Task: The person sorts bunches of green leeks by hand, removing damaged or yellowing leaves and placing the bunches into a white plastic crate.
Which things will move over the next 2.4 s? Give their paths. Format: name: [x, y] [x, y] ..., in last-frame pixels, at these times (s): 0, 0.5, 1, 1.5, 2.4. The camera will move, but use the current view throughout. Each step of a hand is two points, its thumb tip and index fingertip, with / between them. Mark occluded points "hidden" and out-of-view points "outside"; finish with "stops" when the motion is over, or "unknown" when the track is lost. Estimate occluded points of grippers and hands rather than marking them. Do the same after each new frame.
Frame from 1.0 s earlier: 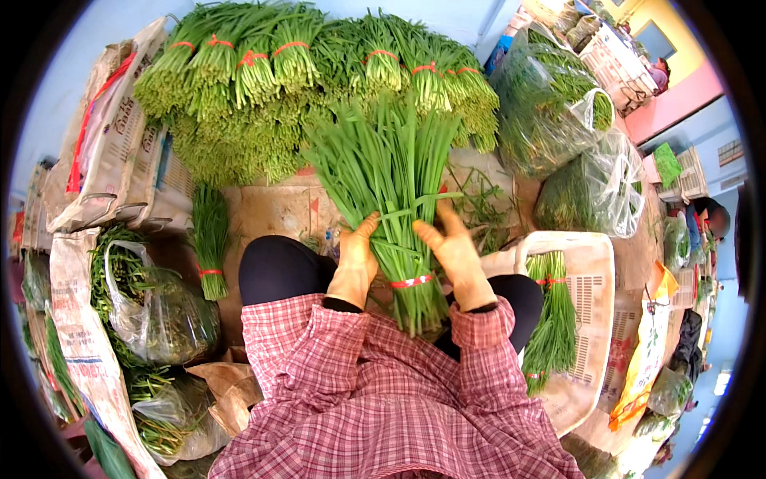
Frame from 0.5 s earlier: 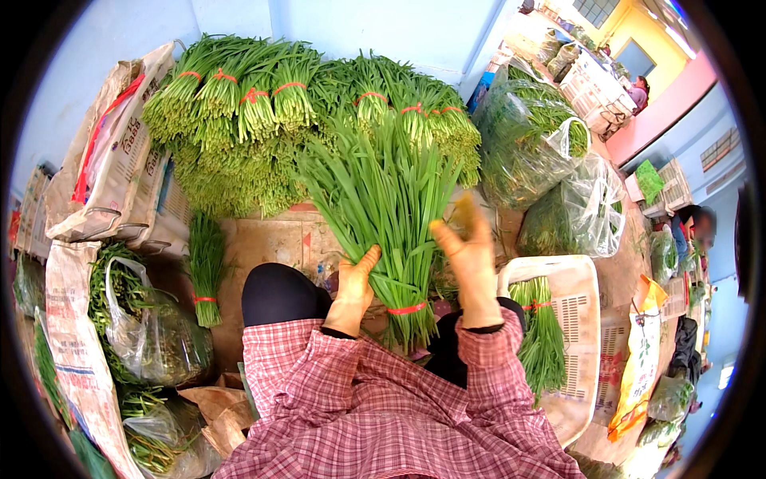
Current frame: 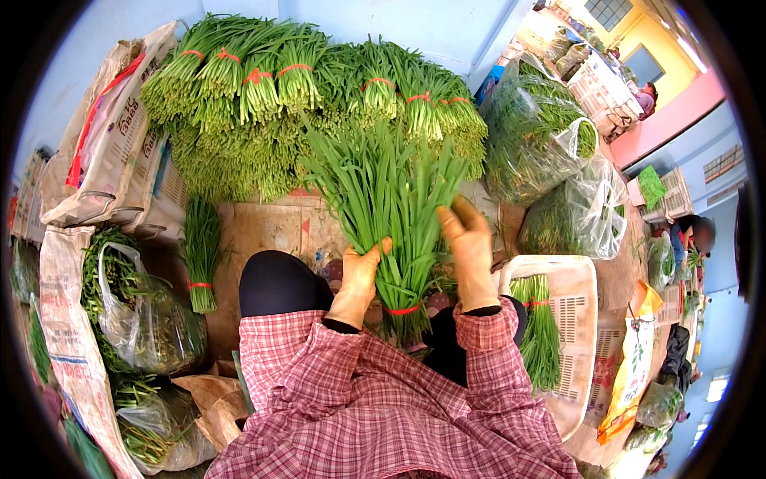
bunch of green leeks with red band: [393, 228] [390, 228] [393, 224] [383, 231] [347, 231]
left hand: [388, 241]/[381, 228] [395, 241]/[388, 230] [387, 246]/[369, 228] [378, 247]/[368, 234] [339, 230]/[342, 223]
right hand: [443, 212]/[448, 203] [430, 188]/[425, 188] [455, 197]/[456, 190] [483, 206]/[484, 196] [494, 221]/[471, 234]

